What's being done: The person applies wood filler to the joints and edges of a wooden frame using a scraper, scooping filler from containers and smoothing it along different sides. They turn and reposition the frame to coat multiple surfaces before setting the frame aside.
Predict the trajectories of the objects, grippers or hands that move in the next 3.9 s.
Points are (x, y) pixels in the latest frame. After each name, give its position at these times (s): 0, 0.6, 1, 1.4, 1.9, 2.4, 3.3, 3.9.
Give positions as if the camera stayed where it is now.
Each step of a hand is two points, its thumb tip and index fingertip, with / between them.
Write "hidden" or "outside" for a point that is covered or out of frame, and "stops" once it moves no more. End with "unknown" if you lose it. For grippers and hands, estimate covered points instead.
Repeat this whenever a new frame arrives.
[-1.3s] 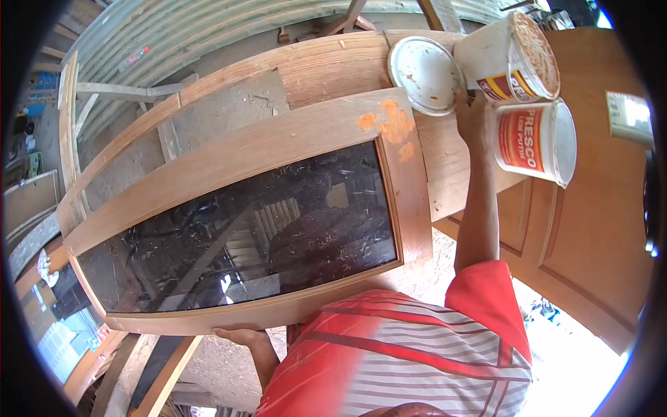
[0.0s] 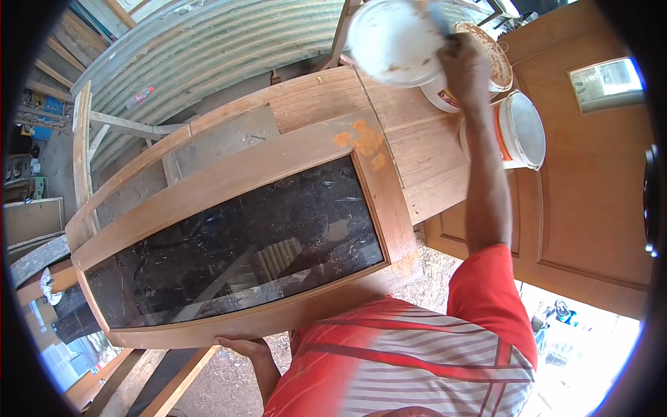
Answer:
wooden frame with glass pane: (242, 245) (243, 248) (239, 248) (231, 264) (187, 278) (167, 291) (167, 363) outside
round white bucket lid: (396, 42) (485, 54) (486, 52) (486, 52) (486, 52) (486, 52) (486, 52) hidden
metal filler scraper: (440, 23) (473, 31) (489, 36) (390, 95) (342, 140) hidden hidden hidden
left hand: (214, 344)/(217, 321) (215, 343)/(219, 320) (214, 341)/(218, 320) (218, 342)/(225, 327) (204, 343)/(205, 327) (171, 344)/(170, 326) (198, 352)/(200, 332) (247, 402)/(262, 380)
right hand: (444, 44)/(452, 40) (510, 70)/(515, 76) (498, 44)/(506, 32) (404, 102)/(406, 92) (168, 196)/(188, 175) (170, 197)/(185, 176) outside outside

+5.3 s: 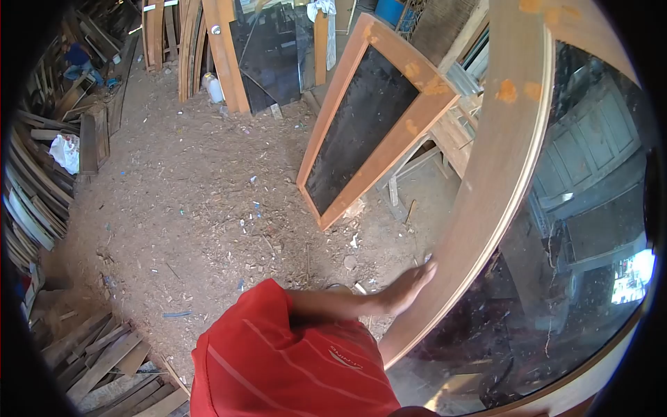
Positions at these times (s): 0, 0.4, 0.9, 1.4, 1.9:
wooden frame with glass pane: (558, 245) (480, 268) (387, 155) (368, 159) (343, 150)
left hand: (429, 261)/(435, 263) (356, 196)/(387, 200) (294, 67)/(313, 83) (304, 71)/(319, 81) (295, 80)/(306, 86)
right hand: (539, 404)/(533, 407) outside/(458, 416) (427, 302)/(437, 304) (365, 227)/(373, 227) (358, 214)/(364, 216)

